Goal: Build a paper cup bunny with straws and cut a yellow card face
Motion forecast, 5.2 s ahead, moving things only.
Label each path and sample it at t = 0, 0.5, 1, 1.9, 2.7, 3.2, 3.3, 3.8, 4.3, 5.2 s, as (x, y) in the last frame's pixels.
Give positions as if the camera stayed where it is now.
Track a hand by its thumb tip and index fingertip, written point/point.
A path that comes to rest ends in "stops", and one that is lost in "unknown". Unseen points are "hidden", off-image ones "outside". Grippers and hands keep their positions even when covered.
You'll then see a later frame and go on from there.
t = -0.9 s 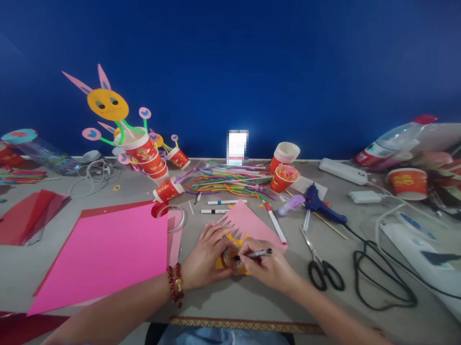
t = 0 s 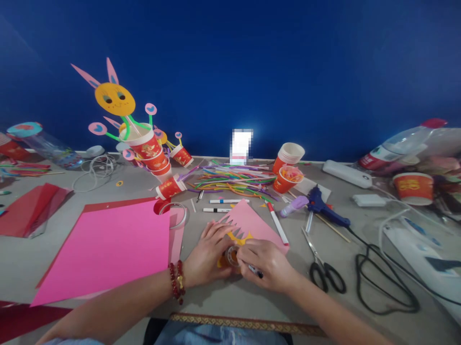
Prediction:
black marker pen: (251, 267) (257, 251) (251, 247) (230, 242) (247, 244) (251, 264) (253, 267) (253, 269) (253, 260) (252, 246)
yellow card with cutouts: (237, 257) (240, 263) (241, 263) (243, 267) (244, 265) (240, 257) (240, 257) (239, 258) (241, 262) (243, 265)
left hand: (232, 267)/(238, 247) (236, 272)/(238, 247) (240, 274)/(240, 244) (241, 275)/(240, 234) (240, 277)/(240, 239) (240, 276)/(239, 243) (240, 276)/(239, 244) (240, 276)/(237, 247) (239, 277)/(237, 246) (239, 277)/(239, 241)
right hand: (243, 260)/(242, 270) (248, 252)/(249, 261) (243, 251)/(244, 257) (234, 247)/(230, 250) (240, 247)/(241, 253) (239, 259)/(243, 268) (242, 261)/(245, 270) (242, 261)/(245, 269) (240, 256)/(245, 266) (240, 245)/(244, 256)

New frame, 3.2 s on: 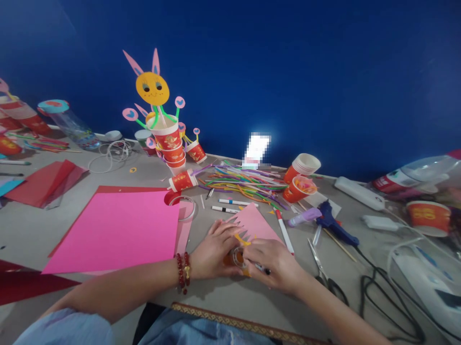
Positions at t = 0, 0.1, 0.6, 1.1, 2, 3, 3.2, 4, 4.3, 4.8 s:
small clear tape roll: (240, 257) (240, 256) (240, 256) (241, 257) (242, 258) (206, 205) (201, 208) (212, 201) stops
black marker pen: (259, 266) (259, 270) (258, 271) (260, 263) (261, 249) (275, 257) (280, 257) (288, 257) (315, 273) (339, 263)
left hand: (244, 278)/(246, 245) (244, 277)/(245, 246) (244, 277)/(243, 248) (243, 277)/(243, 248) (243, 278)/(246, 242) (211, 209)/(209, 197) (208, 214)/(205, 205) (233, 235)/(233, 232) (225, 232)/(231, 235) (238, 236)/(244, 229)
right hand: (247, 260)/(250, 270) (248, 262)/(250, 272) (249, 262)/(250, 271) (249, 257)/(253, 267) (250, 246)/(253, 258) (266, 251)/(255, 242) (272, 250)/(261, 241) (277, 249)/(266, 235) (299, 264)/(289, 246) (337, 266)/(321, 241)

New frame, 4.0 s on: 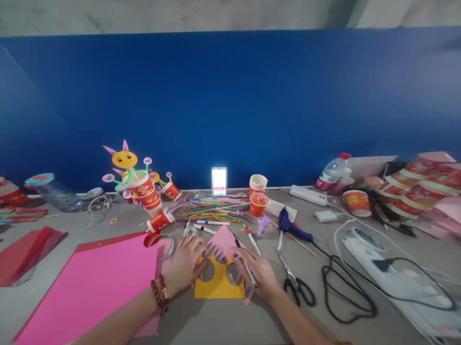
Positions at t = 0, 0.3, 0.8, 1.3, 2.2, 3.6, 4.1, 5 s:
black marker pen: (246, 264) (261, 270) (291, 259) (262, 247) stops
yellow card with cutouts: (220, 282) (220, 283) (219, 280) (219, 279) (220, 266) (204, 242) (199, 238) (205, 250)
black-handled scissors: (292, 279) (292, 279) (292, 279) (292, 279) (292, 279) (263, 279) (239, 273) (226, 261)
left hand: (206, 258)/(207, 256) (201, 258)/(206, 259) (212, 258)/(217, 250) (207, 263)/(217, 251) (207, 237)/(213, 226) (207, 251)/(211, 261) (201, 242)/(203, 249) (209, 258)/(214, 262)
right hand: (240, 260)/(230, 249) (256, 267)/(243, 253) (294, 262)/(278, 244) (274, 261)/(266, 256) (230, 259)/(231, 272) (252, 287)/(257, 294) (231, 279)/(243, 287) (224, 263)/(221, 269)

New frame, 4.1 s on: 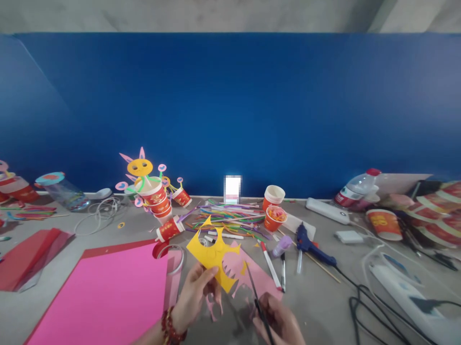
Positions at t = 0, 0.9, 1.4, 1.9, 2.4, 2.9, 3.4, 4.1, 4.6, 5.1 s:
yellow card with cutouts: (215, 259) (221, 272) stops
black-handled scissors: (258, 302) (244, 286) (242, 289) (238, 288) (238, 288) (238, 288) (237, 287) (238, 286) stops
left hand: (218, 265)/(220, 272) (227, 284)/(230, 286) (229, 282)/(228, 295) (229, 281)/(230, 301) (229, 282)/(232, 301) (229, 281)/(231, 305) (230, 280)/(231, 307) (229, 282)/(234, 301) stops
right hand: (252, 312)/(264, 322) (245, 294)/(238, 296) (243, 296)/(233, 298) (235, 292)/(234, 300) (235, 294)/(237, 301) (235, 293)/(238, 301) (235, 293)/(238, 300) (235, 291)/(240, 302) (237, 293)/(238, 299) (239, 295)/(245, 306)

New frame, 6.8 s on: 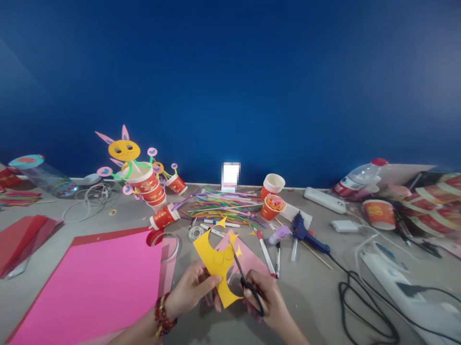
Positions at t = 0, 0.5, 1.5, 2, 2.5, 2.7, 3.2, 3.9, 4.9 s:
yellow card with cutouts: (219, 262) (219, 262) (213, 252) (210, 260) (210, 260) (210, 261) (210, 258) stops
black-handled scissors: (244, 279) (245, 280) (238, 281) (235, 283) (234, 286) (234, 286) (236, 286) (237, 287) (240, 291)
left hand: (223, 276)/(226, 282) (222, 275)/(225, 278) (230, 298)/(229, 285) (212, 264)/(222, 265) (218, 264)/(215, 286) (218, 265)/(214, 288) (218, 265)/(213, 284) (218, 266)/(210, 277) (213, 265)/(212, 262)
right hand: (244, 287)/(251, 296) (245, 288)/(252, 297) (237, 290)/(243, 295) (229, 293)/(241, 297) (235, 297)/(239, 298) (236, 298)/(239, 299) (235, 297)/(241, 300) (236, 300)/(244, 303) (240, 301)/(249, 305)

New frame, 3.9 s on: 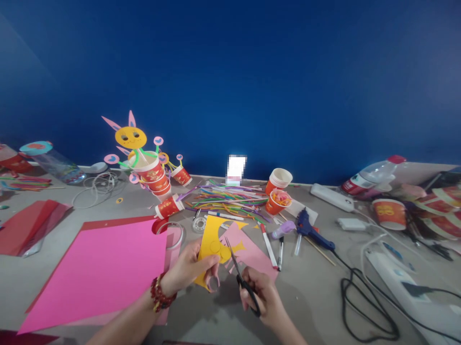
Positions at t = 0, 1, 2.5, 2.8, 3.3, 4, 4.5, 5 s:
yellow card with cutouts: (215, 247) (215, 246) (217, 246) (219, 245) (219, 227) (226, 233) stops
black-handled scissors: (241, 277) (243, 281) (250, 286) (251, 286) (242, 270) stops
left hand: (222, 256)/(214, 266) (218, 255)/(216, 252) (218, 256)/(217, 253) (217, 254)/(214, 251) (220, 244)/(223, 249) (229, 245)/(226, 258) (228, 247)/(224, 259) (227, 248)/(224, 259)
right hand: (239, 289)/(246, 292) (243, 290)/(251, 294) (247, 298)/(260, 297) (248, 299)/(263, 296) (236, 282)/(250, 281) (245, 280)/(242, 279) stops

